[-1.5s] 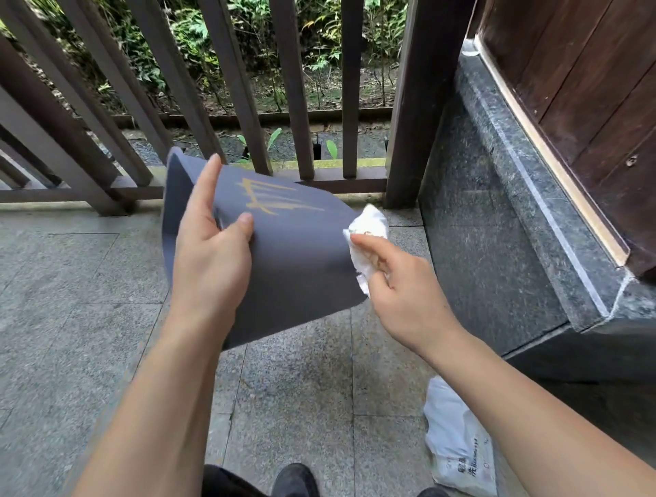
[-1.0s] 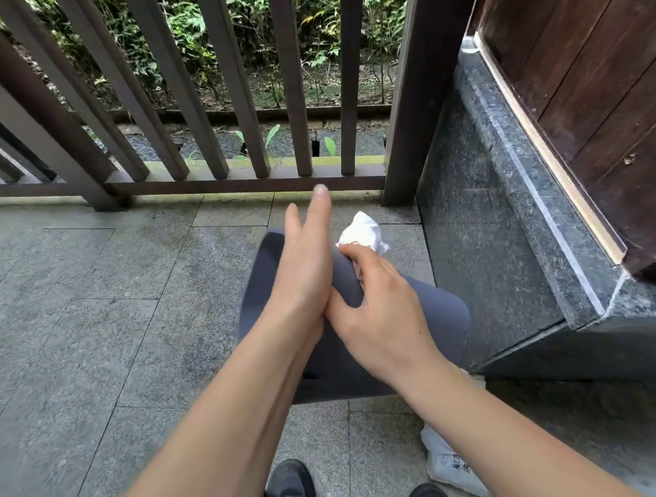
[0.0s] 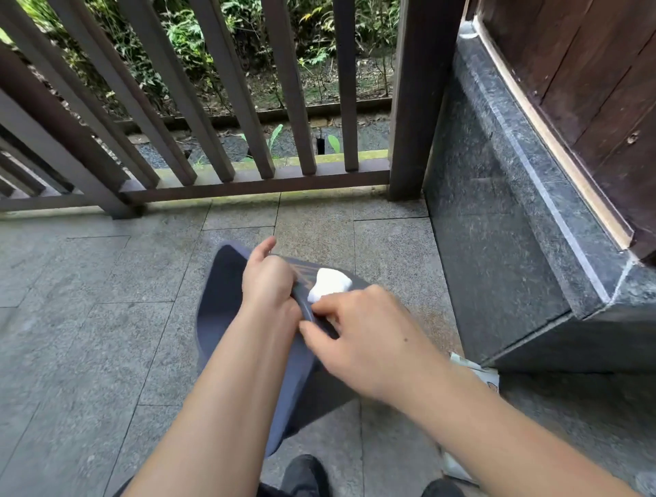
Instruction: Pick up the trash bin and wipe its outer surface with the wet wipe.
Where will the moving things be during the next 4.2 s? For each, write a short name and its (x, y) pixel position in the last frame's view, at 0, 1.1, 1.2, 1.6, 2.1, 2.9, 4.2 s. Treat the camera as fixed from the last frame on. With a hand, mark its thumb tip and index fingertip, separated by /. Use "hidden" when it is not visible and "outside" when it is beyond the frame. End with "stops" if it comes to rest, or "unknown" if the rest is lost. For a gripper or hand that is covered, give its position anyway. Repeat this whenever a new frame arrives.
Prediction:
gray plastic trash bin: (292, 343) (287, 280) (294, 278) (296, 253) (294, 263) (326, 281) (327, 276)
crumpled white wet wipe: (330, 285) (328, 266) (295, 262) (362, 226) (291, 240) (339, 209) (418, 222)
left hand: (283, 284)/(274, 239) (273, 215)/(241, 162) (269, 207)/(238, 161) (258, 209)/(227, 147) (276, 210)/(255, 154) (317, 226)/(305, 162) (291, 201)/(267, 151)
right hand: (307, 324)/(329, 331) (323, 275)/(352, 275) (307, 292)/(291, 272) (362, 255)/(342, 231) (285, 295)/(254, 241) (344, 250)/(317, 211) (399, 236)/(401, 211)

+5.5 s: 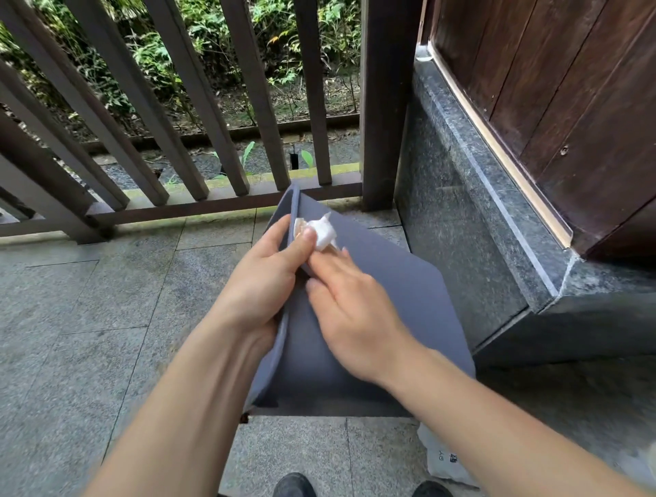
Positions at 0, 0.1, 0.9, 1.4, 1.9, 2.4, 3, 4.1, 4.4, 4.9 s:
gray plastic trash bin: (354, 313) (352, 323) (314, 269) (285, 330) (288, 332) (266, 381) (256, 319) (313, 352) (301, 340) (285, 339)
crumpled white wet wipe: (318, 233) (314, 242) (353, 250) (310, 249) (320, 260) (295, 294) (285, 302) (362, 234) (333, 237) (293, 256)
left hand: (314, 236)/(308, 231) (303, 227)/(318, 230) (227, 215)/(251, 224) (260, 225)/(280, 236) (315, 251)/(321, 253) (266, 251)/(202, 214) (277, 252)/(273, 206) (185, 169)/(226, 208) (147, 169)/(202, 203) (167, 166)/(182, 218)
right hand: (313, 279)/(290, 251) (305, 285)/(280, 254) (335, 296)/(331, 250) (280, 289)/(293, 225) (308, 324)/(286, 286) (292, 358)/(263, 284) (261, 368)/(252, 311) (381, 263)/(356, 214) (351, 289)/(321, 233) (318, 313)/(269, 258)

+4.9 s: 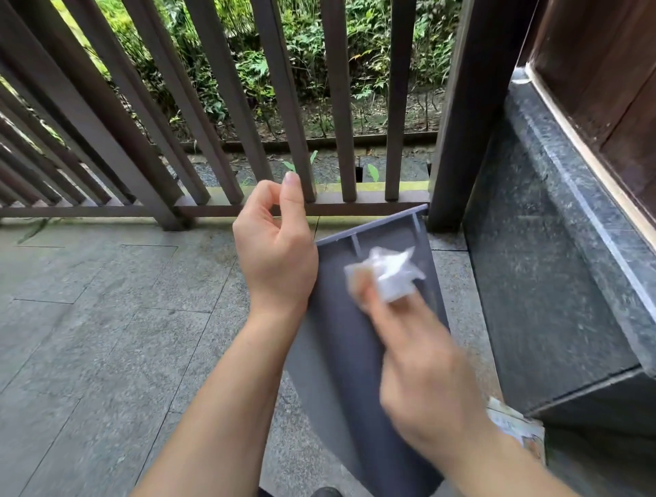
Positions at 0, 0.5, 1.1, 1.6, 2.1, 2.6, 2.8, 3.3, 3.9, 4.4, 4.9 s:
gray plastic trash bin: (371, 354) (369, 358) (374, 355) (365, 355) (361, 369) (364, 332) (372, 327) (405, 344) (351, 265) (362, 305) (364, 311)
crumpled white wet wipe: (385, 273) (386, 279) (442, 257) (358, 286) (430, 270) (458, 256) (471, 247) (445, 239) (508, 264) (405, 282) (482, 298)
left hand: (286, 176)/(290, 223) (277, 176)/(293, 221) (304, 180)/(326, 210) (283, 173)/(306, 202) (299, 169)/(299, 230) (433, 208)/(373, 271) (469, 250)/(417, 263) (407, 227)/(372, 267) (284, 183)/(273, 234) (364, 221)/(336, 253) (364, 219)/(334, 256)
right hand: (404, 333)/(364, 271) (399, 354)/(360, 284) (445, 324)/(423, 243) (389, 346)/(344, 290) (441, 307)/(412, 251) (438, 308)/(428, 242) (449, 312)/(436, 235) (449, 294)/(422, 234) (511, 308)/(491, 252) (385, 347)/(375, 272) (451, 302)/(459, 275)

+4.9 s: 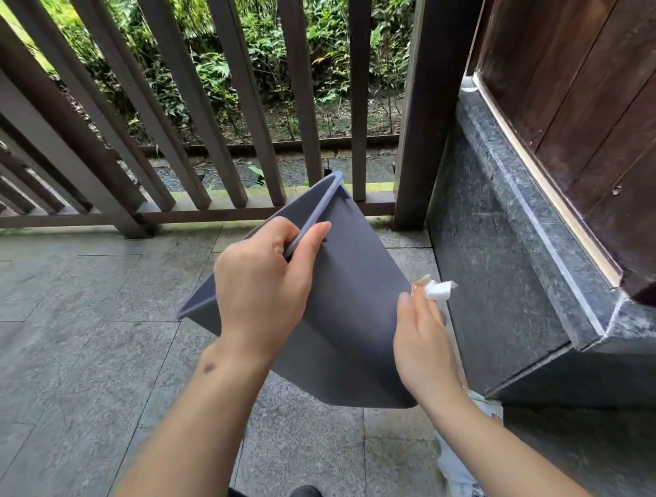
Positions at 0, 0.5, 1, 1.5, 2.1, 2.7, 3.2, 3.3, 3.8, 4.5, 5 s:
gray plastic trash bin: (323, 307) (322, 318) (300, 323) (314, 312) (343, 345) (369, 339) (372, 317) (363, 352) (312, 363) (334, 306) (341, 311)
crumpled white wet wipe: (435, 290) (399, 283) (383, 298) (439, 293) (421, 254) (465, 257) (443, 234) (417, 254) (357, 285) (421, 271) (403, 277)
left hand: (320, 220)/(294, 257) (323, 228)/(292, 243) (317, 225)/(282, 235) (283, 204)/(261, 228) (375, 255)/(341, 264) (446, 287)/(404, 275) (429, 252)/(377, 216) (419, 251)/(363, 222) (329, 272)/(297, 266) (298, 253)/(278, 225) (315, 261)/(296, 227)
right hand: (408, 295)/(415, 270) (379, 308)/(383, 268) (345, 324)/(365, 274) (416, 297)/(417, 277) (403, 249)/(376, 254) (457, 290)/(460, 282) (450, 276)/(423, 253) (428, 291)/(400, 275) (358, 337)/(330, 305) (414, 278)/(410, 244) (400, 275)/(413, 256)

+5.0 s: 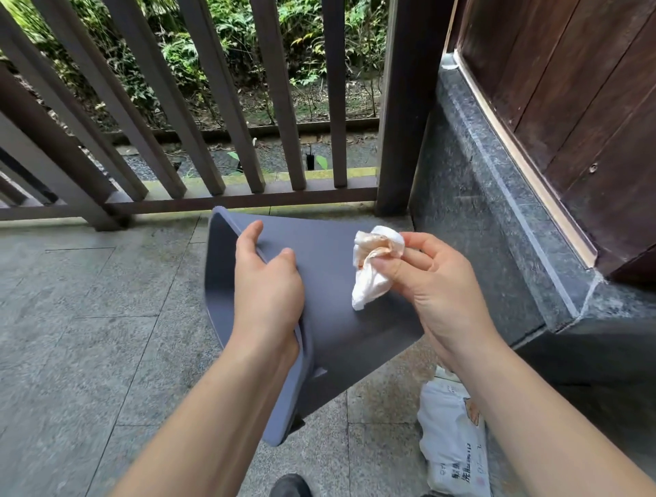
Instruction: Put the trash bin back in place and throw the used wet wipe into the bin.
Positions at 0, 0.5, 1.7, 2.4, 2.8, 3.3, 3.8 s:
gray plastic trash bin: (313, 302) (318, 288) (359, 266) (375, 269) (382, 267) (380, 266) (378, 253)
crumpled white wet wipe: (375, 264) (394, 281) (434, 264) (413, 271) (397, 279) (375, 281) (375, 278)
left hand: (283, 250)/(262, 214) (308, 284)/(348, 251) (413, 239)/(411, 251) (346, 296)/(343, 249) (340, 284)/(349, 241) (340, 284)/(347, 241) (360, 276)/(352, 253)
right hand: (372, 262)/(386, 241) (394, 263)/(401, 263) (445, 248)/(439, 252) (424, 259)/(428, 262) (410, 263)/(406, 273) (383, 271)/(389, 277) (388, 274)/(391, 264)

